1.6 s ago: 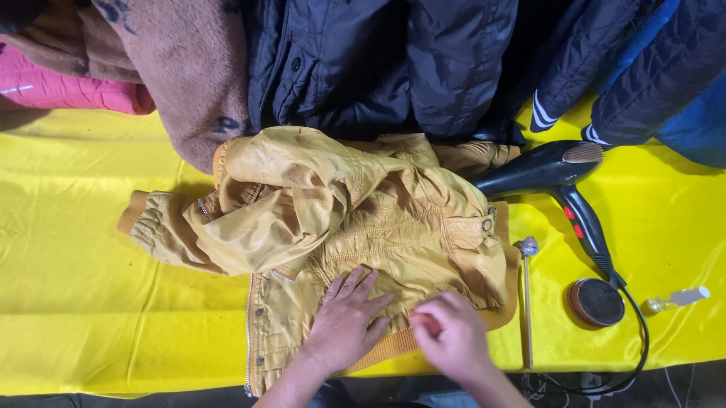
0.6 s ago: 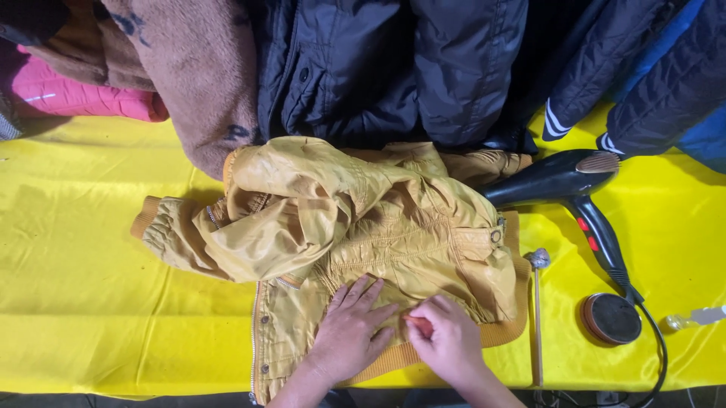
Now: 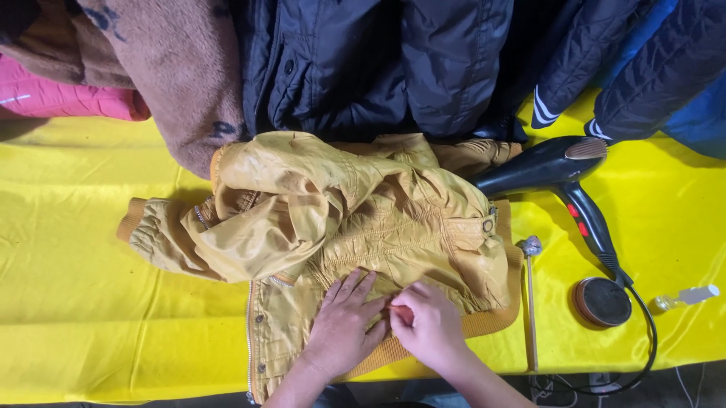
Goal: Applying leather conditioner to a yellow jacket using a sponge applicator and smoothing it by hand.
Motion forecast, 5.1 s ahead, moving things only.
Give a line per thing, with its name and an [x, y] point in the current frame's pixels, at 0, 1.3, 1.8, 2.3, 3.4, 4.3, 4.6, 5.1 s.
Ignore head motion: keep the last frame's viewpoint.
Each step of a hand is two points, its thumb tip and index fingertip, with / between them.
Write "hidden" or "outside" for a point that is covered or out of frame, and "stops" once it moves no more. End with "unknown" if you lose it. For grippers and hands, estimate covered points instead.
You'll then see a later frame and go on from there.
orange sponge applicator: [400, 313] [425, 314] [462, 319] [414, 325] [466, 305] [383, 326] [338, 323] [340, 325]
yellow leather jacket: [343, 236] [343, 236] [343, 236] [343, 236] [343, 236] [330, 232] stops
left hand: [391, 321]/[394, 299] [389, 323]/[388, 295] [391, 323]/[388, 296] [390, 322]/[386, 297] [367, 309]/[379, 298] [325, 340]/[325, 309] [339, 345]/[329, 297] [341, 346]/[329, 287]
right hand: [396, 311]/[399, 312] [417, 309]/[418, 310] [451, 316]/[454, 315] [402, 321]/[407, 323] [457, 304]/[460, 302] [379, 324]/[376, 325] [331, 322]/[330, 317] [331, 324]/[335, 328]

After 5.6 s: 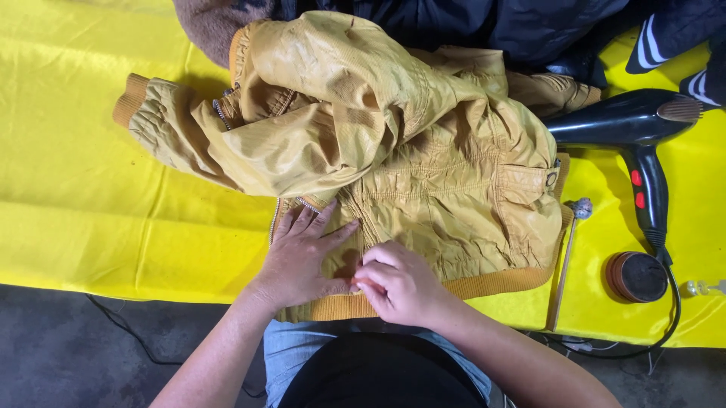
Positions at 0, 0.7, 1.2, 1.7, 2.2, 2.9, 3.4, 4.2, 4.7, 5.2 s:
orange sponge applicator: [365, 283] [377, 292] [367, 300] [366, 275] [370, 229] [367, 283] [382, 302] [383, 303] [380, 311] [398, 288]
left hand: [367, 287]/[357, 221] [350, 237]/[356, 218] [355, 229]/[360, 204] [354, 227]/[360, 202] [347, 227]/[357, 204] [346, 219]/[356, 198] [349, 218]/[356, 192] [346, 216]/[354, 192] [346, 217]/[353, 193] [379, 279]/[390, 248]
right hand: [359, 280]/[359, 281] [365, 292]/[366, 295] [362, 301]/[361, 302] [359, 270]/[360, 270] [360, 231]/[360, 226] [357, 283]/[357, 281] [362, 300]/[369, 305] [364, 305]/[375, 309] [369, 308]/[380, 314] [392, 281]/[395, 281]

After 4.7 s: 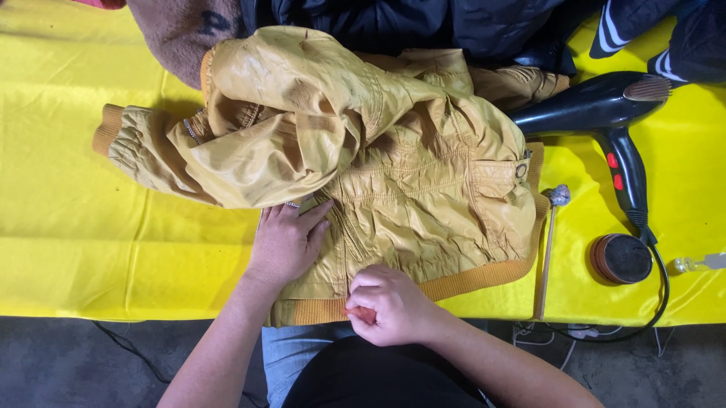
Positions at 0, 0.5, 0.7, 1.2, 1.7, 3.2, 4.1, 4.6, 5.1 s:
orange sponge applicator: [362, 313] [378, 289] [394, 285] [375, 281] [426, 268] [465, 227] [398, 263] [447, 256] [449, 259]
yellow leather jacket: [343, 167] [344, 171] [342, 171] [342, 172] [346, 173] [338, 176] [326, 171] stops
left hand: [325, 223]/[331, 199] [360, 282]/[368, 250] [359, 280]/[370, 248] [356, 278]/[366, 252] [351, 281]/[366, 252] [377, 281]/[380, 249] [384, 263]/[391, 242] [378, 263]/[387, 241] [377, 261]/[388, 240]
right hand: [352, 310]/[362, 315] [372, 282]/[375, 282] [389, 279]/[394, 285] [372, 278]/[374, 278] [416, 266]/[423, 270] [464, 227]/[468, 220] [385, 260]/[390, 256] [436, 254]/[441, 252] [440, 257]/[444, 258]

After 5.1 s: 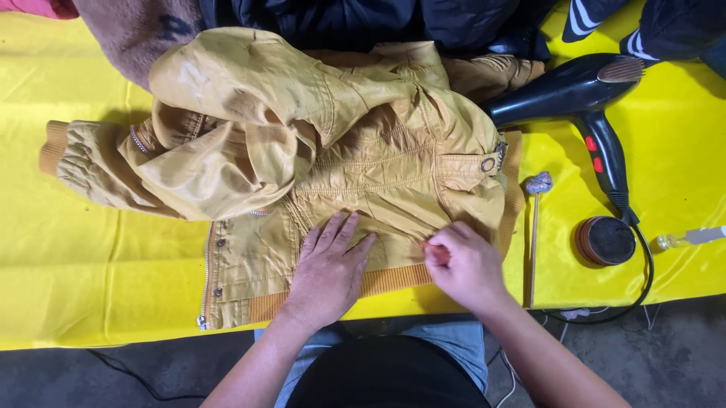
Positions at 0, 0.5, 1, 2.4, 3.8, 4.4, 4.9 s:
orange sponge applicator: [437, 253] [391, 258] [397, 259] [394, 264] [459, 237] [446, 243] [410, 254]
left hand: [365, 261]/[374, 238] [366, 260]/[371, 240] [365, 262]/[371, 236] [364, 261]/[368, 239] [413, 265]/[420, 260] [393, 276]/[400, 270] [400, 258]/[402, 225]
right hand: [428, 251]/[432, 252] [384, 256]/[389, 257] [388, 252]/[395, 259] [384, 265]/[388, 261] [453, 235]/[456, 233] [441, 245]/[440, 235] [407, 254]/[409, 249]

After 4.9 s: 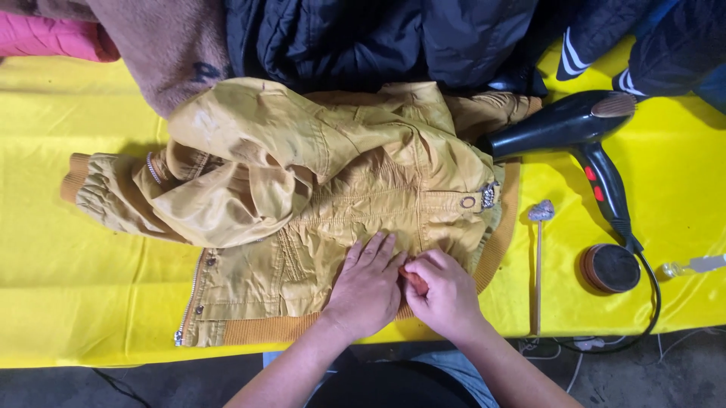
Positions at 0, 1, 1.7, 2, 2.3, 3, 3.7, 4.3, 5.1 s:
orange sponge applicator: [413, 280] [418, 288] [423, 287] [457, 282] [430, 289] [445, 286] [416, 300] [453, 274] [402, 293]
yellow leather jacket: [309, 211] [310, 214] [308, 214] [311, 212] [311, 211] [310, 205] [312, 204] [326, 210] [313, 205]
left hand: [403, 283]/[405, 251] [400, 282]/[403, 254] [400, 281]/[405, 255] [394, 281]/[403, 258] [393, 282]/[400, 259] [391, 283]/[398, 261] [387, 283]/[397, 261] [372, 305]/[379, 292] [311, 296]/[307, 267]
right hand: [410, 279]/[411, 275] [418, 286]/[418, 285] [417, 279]/[419, 284] [447, 279]/[449, 279] [417, 286]/[420, 283] [432, 282]/[432, 279] [404, 295]/[406, 293] [445, 286]/[450, 271] [395, 291]/[396, 290]

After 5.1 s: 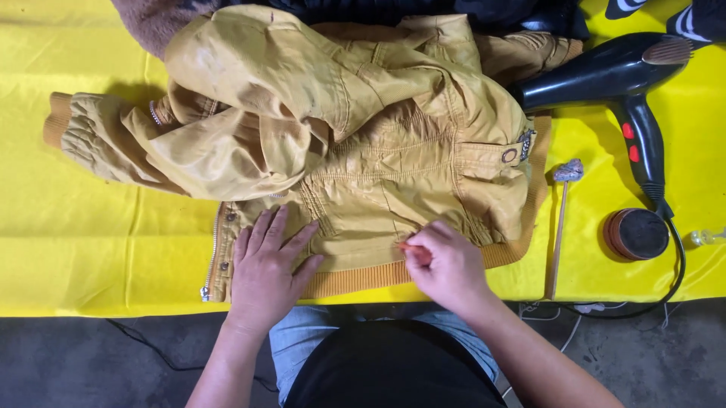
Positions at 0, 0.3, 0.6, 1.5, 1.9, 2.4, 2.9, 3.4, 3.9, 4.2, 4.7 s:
orange sponge applicator: [416, 253] [443, 249] [397, 255] [391, 255] [433, 248] [423, 252] [419, 256] [384, 261] [410, 258] [411, 256] [438, 255]
yellow leather jacket: [323, 156] [324, 160] [329, 167] [327, 168] [325, 170] [336, 167] stops
left hand: [321, 254]/[316, 224] [337, 266]/[330, 230] [374, 263]/[368, 226] [378, 266]/[370, 227] [376, 265]/[368, 226] [378, 268]/[376, 226] [380, 268]/[376, 226] [368, 266]/[374, 227] stops
right hand: [409, 251]/[410, 249] [431, 247]/[436, 244] [384, 254]/[393, 249] [383, 254]/[386, 247] [421, 245]/[425, 245] [414, 249]/[417, 249] [407, 248]/[411, 247] [370, 257]/[378, 253] [408, 254]/[409, 258] [400, 252]/[405, 255] [429, 251]/[435, 257]

